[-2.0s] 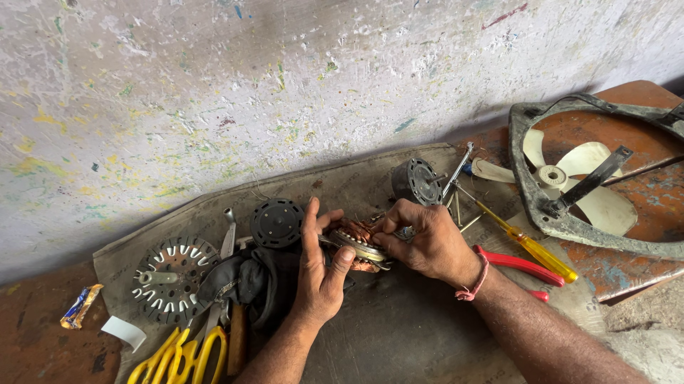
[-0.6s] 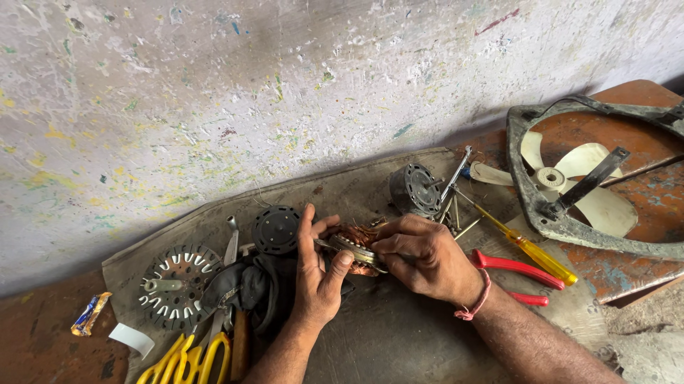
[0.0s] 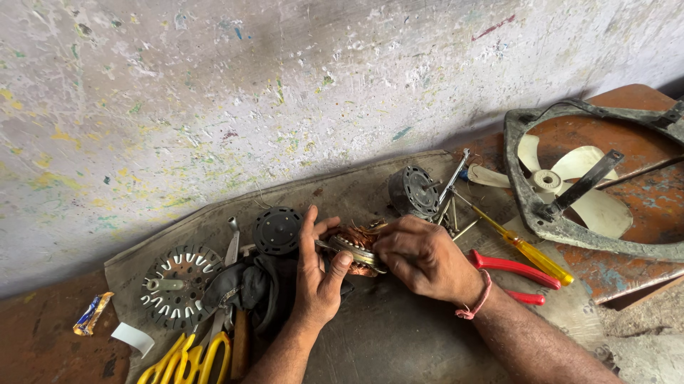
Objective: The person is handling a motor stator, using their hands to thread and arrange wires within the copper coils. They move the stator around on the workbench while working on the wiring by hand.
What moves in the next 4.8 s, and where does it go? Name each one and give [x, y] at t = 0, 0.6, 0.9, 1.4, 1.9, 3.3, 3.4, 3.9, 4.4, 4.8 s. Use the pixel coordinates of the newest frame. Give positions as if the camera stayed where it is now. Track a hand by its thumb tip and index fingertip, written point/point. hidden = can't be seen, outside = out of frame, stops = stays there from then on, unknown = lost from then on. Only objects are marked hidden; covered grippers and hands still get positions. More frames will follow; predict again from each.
right hand: [387, 260]/[376, 249] [376, 234]/[378, 238] [385, 222]/[383, 228] [364, 241]/[371, 233] [370, 233]/[378, 235] [394, 217]/[390, 211] [384, 229]/[383, 220] [370, 235]/[378, 229] [393, 227]/[393, 217] [375, 247]/[377, 239]

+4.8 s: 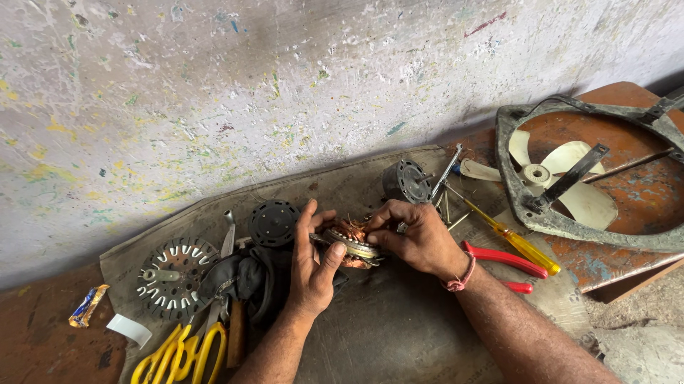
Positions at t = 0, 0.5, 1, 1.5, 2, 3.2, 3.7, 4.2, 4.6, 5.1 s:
left hand: [338, 245]/[313, 203] [337, 245]/[312, 203] [339, 246]/[313, 203] [340, 247]/[340, 225] [341, 248]/[349, 232] [342, 249]/[344, 223] stops
right hand: [369, 238]/[372, 230] [373, 234]/[377, 227] [368, 238]/[372, 226] [368, 240]/[370, 227] [367, 241]/[369, 228] [363, 240]/[370, 224] [365, 241]/[371, 226] [365, 239]/[370, 226] [364, 239]/[367, 227] [367, 239]/[353, 228]

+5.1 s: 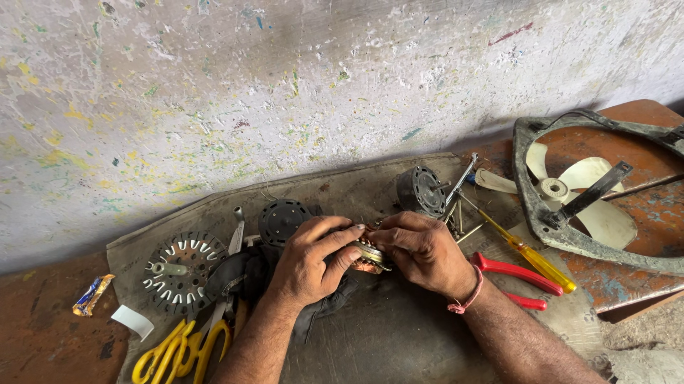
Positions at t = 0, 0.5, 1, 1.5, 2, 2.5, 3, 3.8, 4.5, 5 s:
left hand: [360, 253]/[358, 231] [361, 254]/[359, 231] [361, 254]/[359, 230] [360, 253]/[351, 216] [360, 253]/[345, 230] [361, 254]/[344, 225] [360, 255]/[342, 223] [361, 254]/[342, 234] [377, 270]/[355, 248] [383, 283]/[358, 252]
right hand: [383, 248]/[370, 236] [383, 250]/[382, 237] [389, 253]/[371, 238] [390, 242]/[388, 229] [391, 245]/[387, 229] [387, 243]/[382, 233] [377, 244]/[374, 231] [388, 186]/[392, 189] [385, 241]/[387, 243] [399, 248]/[391, 243]

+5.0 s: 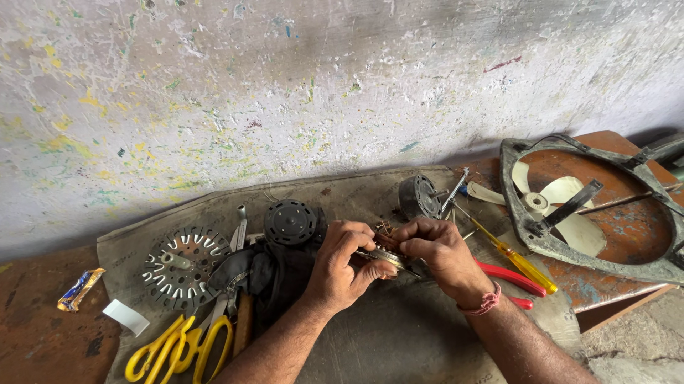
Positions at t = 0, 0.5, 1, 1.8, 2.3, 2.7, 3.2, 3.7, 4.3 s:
right hand: [406, 247]/[398, 242] [426, 224]/[412, 230] [393, 242]/[398, 221] [399, 214]/[406, 206] [399, 253]/[399, 240] [391, 246]/[396, 241] [406, 252]/[401, 237] [389, 246]/[399, 246] [395, 244]/[396, 248]

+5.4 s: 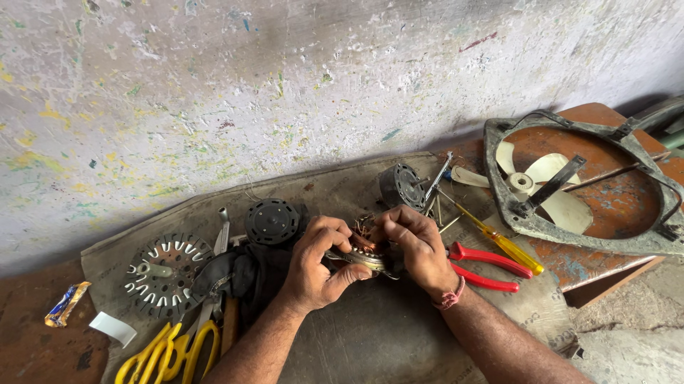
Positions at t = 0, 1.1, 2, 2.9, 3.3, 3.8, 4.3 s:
left hand: [372, 276]/[347, 250] [367, 273]/[342, 249] [370, 277]/[344, 251] [376, 281]/[349, 256] [374, 282]/[349, 255] [360, 266]/[338, 241] [348, 247]/[338, 199]
right hand: [389, 224]/[379, 226] [380, 247]/[381, 234] [372, 245]/[376, 236] [372, 248]/[377, 242] [380, 248]/[379, 242] [361, 280]/[370, 227] [364, 294]/[368, 233]

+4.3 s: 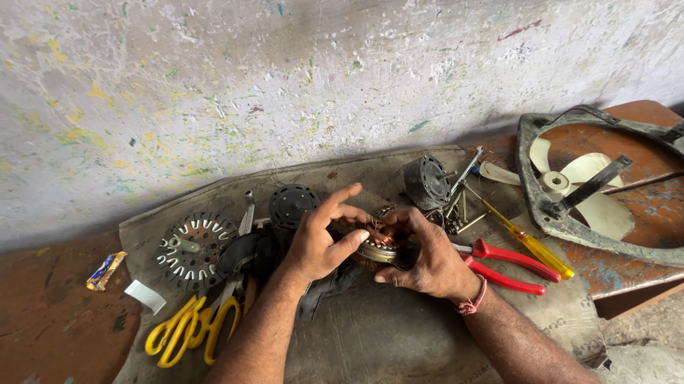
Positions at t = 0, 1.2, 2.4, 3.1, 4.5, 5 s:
left hand: [366, 236]/[359, 187] [372, 236]/[392, 208] [370, 235]/[389, 202] [375, 235]/[394, 184] [368, 241]/[362, 181] [367, 236]/[375, 179]

